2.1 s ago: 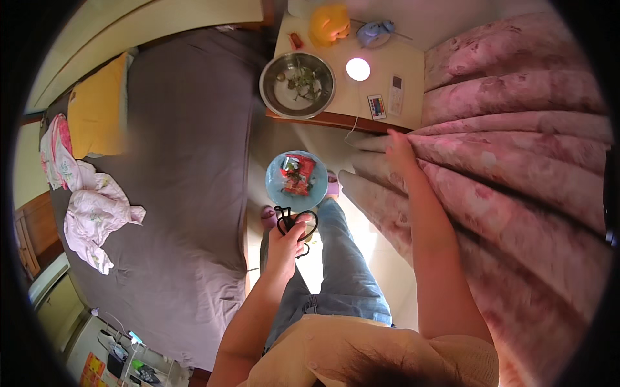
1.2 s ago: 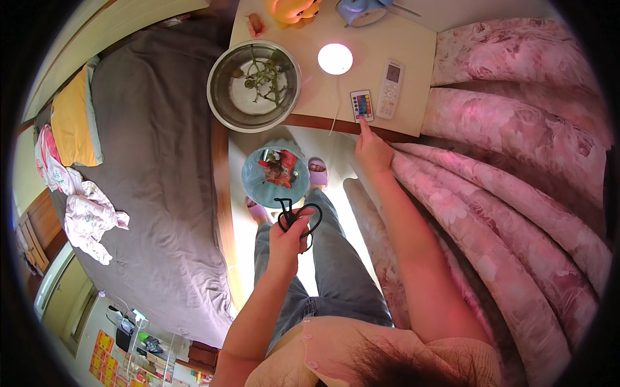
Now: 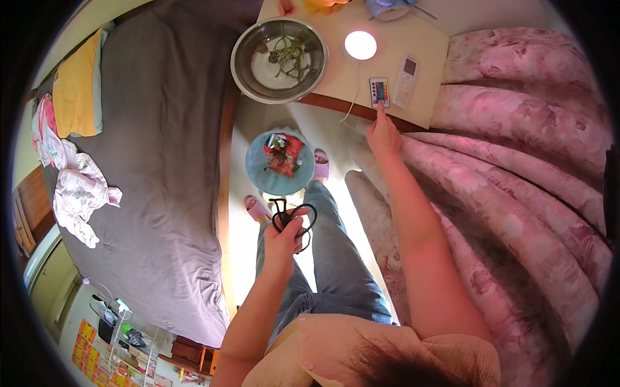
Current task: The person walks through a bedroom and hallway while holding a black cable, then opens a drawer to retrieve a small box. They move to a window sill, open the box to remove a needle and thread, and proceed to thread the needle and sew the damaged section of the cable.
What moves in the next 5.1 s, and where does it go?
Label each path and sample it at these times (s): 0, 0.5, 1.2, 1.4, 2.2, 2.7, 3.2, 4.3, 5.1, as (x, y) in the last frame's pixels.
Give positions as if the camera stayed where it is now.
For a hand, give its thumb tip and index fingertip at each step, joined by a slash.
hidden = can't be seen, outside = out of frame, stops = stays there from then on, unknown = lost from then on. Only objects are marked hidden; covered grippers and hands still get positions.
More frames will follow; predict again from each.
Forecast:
black cable: (294, 221) (291, 226) (301, 227) (288, 241) (246, 352) (355, 374) (415, 375) (497, 299) (508, 320)
clear plastic cup with black spool and red yarn: hidden hidden hidden hidden (520, 308) (520, 308) (520, 308) (520, 304) (521, 324)
left hand: (303, 218)/(307, 211) (296, 226)/(301, 219) (308, 228)/(312, 221) (294, 242)/(299, 234) (232, 354)/(256, 346) (358, 376)/(355, 372) (427, 371)/(425, 376) (510, 297)/(516, 283) (510, 321)/(523, 308)
right hand: (374, 126)/(382, 102) (373, 127)/(381, 102) (357, 144)/(360, 132) (334, 178)/(334, 169) (265, 358)/(251, 347) (367, 382)/(375, 367) (417, 375)/(418, 371) (507, 316)/(523, 314) (518, 333)/(525, 328)

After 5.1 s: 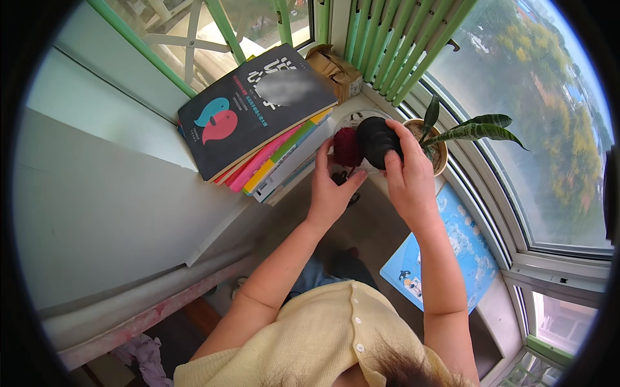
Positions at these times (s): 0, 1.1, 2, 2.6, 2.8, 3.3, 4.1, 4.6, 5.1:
black cable: (344, 182) (206, 162) (274, 212) (304, 241) (365, 287) (457, 248) (453, 248) (442, 244) (440, 244)
clear plastic cup with black spool and red yarn: (362, 144) (175, 79) (180, 86) stops
small brown cardboard box: (335, 74) (335, 74) (327, 69) (389, 73) (441, 231) (478, 265) (487, 269) (481, 267) (481, 262)
left hand: (363, 171)/(333, 139) (205, 133)/(167, 117) (283, 184)/(283, 166) (292, 239)/(299, 235) (340, 294)/(356, 295) (468, 251)/(472, 244) (464, 265)/(482, 262) (448, 261)/(462, 262) (446, 263)/(460, 263)
right hand: (391, 153)/(392, 125) (176, 3)/(202, 24) (339, 82)/(354, 63) (391, 120)/(429, 90) (429, 263)/(468, 232) (464, 276)/(493, 259) (479, 271)/(488, 262) stops

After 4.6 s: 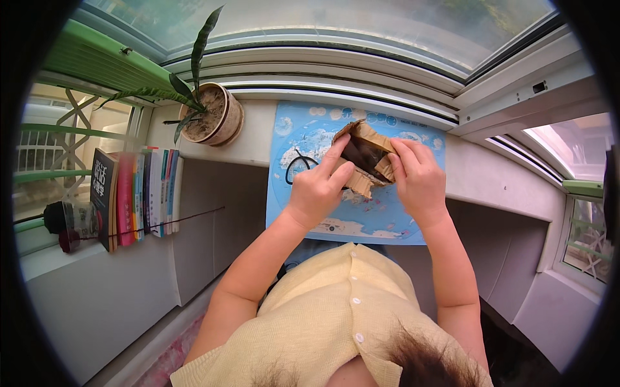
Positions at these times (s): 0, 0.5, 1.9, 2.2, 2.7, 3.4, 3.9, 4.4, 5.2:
black cable: (300, 167) (298, 169) (327, 176) (325, 166) (337, 167) (348, 191) (365, 214) (353, 195) (307, 171)
clear plastic needle tube: hidden hidden (348, 124) (341, 121) (350, 128) (368, 156) (372, 172) (370, 161) (370, 137)
small red cap: hidden (342, 146) (356, 112) (352, 115) (360, 126) (383, 123) (399, 135) hidden hidden
left hand: (335, 176)/(346, 167) (334, 179)/(345, 170) (348, 126)/(349, 111) (339, 111)/(341, 116) (343, 115)/(347, 116) (380, 149)/(374, 149) (384, 167)/(380, 181) (373, 144)/(380, 149) (321, 93)/(339, 108)
right hand: (393, 155)/(395, 142) (389, 159)/(386, 145) (361, 124)/(359, 113) (362, 125)/(353, 123) (371, 142)/(360, 126) (394, 121)/(380, 120) (415, 124)/(393, 125) (407, 133)/(388, 140) (370, 132)/(361, 124)

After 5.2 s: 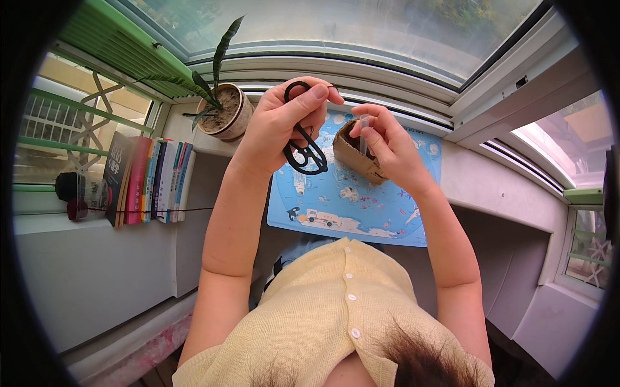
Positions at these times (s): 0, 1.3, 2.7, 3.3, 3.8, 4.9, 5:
black cable: (304, 147) (299, 151) (304, 116) (308, 118) (314, 135) stops
small brown cardboard box: (358, 155) (358, 155) (358, 155) (367, 147) (372, 143) stops
clear plastic needle tube: (365, 134) (366, 137) (382, 140) (431, 148) (421, 162) (410, 192) (410, 192)
left hand: (319, 86)/(335, 100) (306, 108)/(315, 114) (343, 138)/(335, 136) (334, 150)/(328, 129) (377, 173)/(376, 155) (403, 208)/(401, 202) (403, 208)/(401, 203)
right hand: (365, 128)/(358, 122) (367, 133)/(364, 127) (396, 140)/(395, 127) (439, 135)/(437, 121) (424, 158)/(426, 145) (432, 172)/(427, 175) (430, 172)/(426, 175)

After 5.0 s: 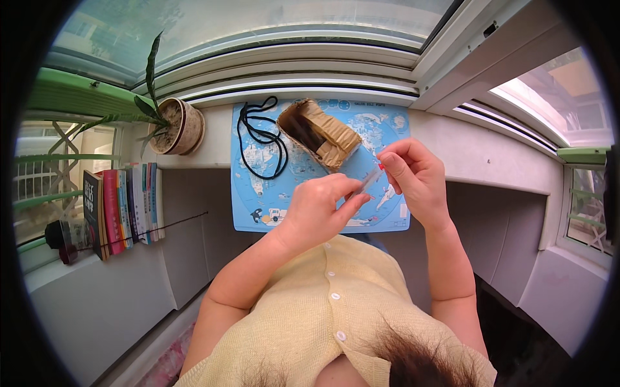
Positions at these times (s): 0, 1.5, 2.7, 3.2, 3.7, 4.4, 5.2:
clear plastic needle tube: (367, 181) (324, 162) (338, 155) (360, 164) hidden hidden hidden
small red cap: (382, 166) hidden hidden (375, 155) (356, 114) stops
sewing needle: hidden hidden hidden (354, 171) (307, 161) (275, 193) (310, 151)
thin dark thread: hidden hidden hidden hidden hidden (292, 181) (307, 156)
left hand: (364, 198)/(361, 192) (317, 146)/(326, 176) (328, 169)/(332, 173) (354, 184)/(352, 179) (259, 141)/(270, 166) (241, 180)/(251, 195) (294, 148)/(312, 146)
right hand: (385, 156)/(383, 159) (348, 105)/(344, 125) (354, 141)/(343, 133) (361, 161)/(362, 135) (363, 114)/(367, 103) (352, 142)/(342, 136) (323, 126)/(316, 123)

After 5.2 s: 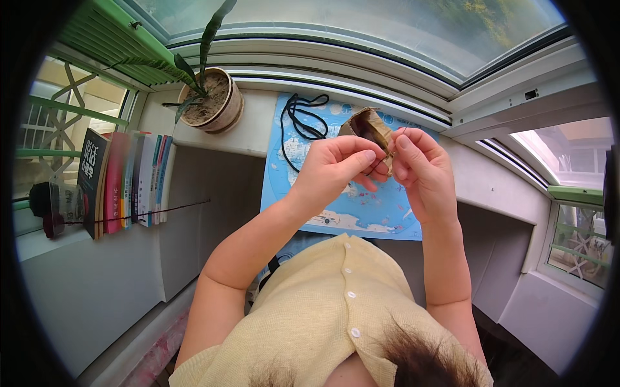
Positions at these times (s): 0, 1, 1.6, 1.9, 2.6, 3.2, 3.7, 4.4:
sewing needle: (386, 158) (377, 155) (397, 154) (409, 141) hidden hidden (356, 176) (386, 173)
thin dark thread: (382, 162) (372, 155) (371, 155) (383, 166) (396, 156) (377, 172) (353, 173) hidden
left hand: (372, 151)/(384, 153) (364, 146)/(369, 154) (348, 137)/(354, 147) (358, 162)/(353, 175) (332, 165)/(335, 179) (334, 166)/(335, 185) (348, 166)/(345, 183) outside
right hand: (405, 139)/(395, 134) (399, 144)/(389, 150) (415, 142)/(406, 143) (421, 140)/(413, 140) (444, 128)/(436, 126) (419, 154)/(413, 154) (362, 176)/(357, 176) (395, 174)/(388, 173)

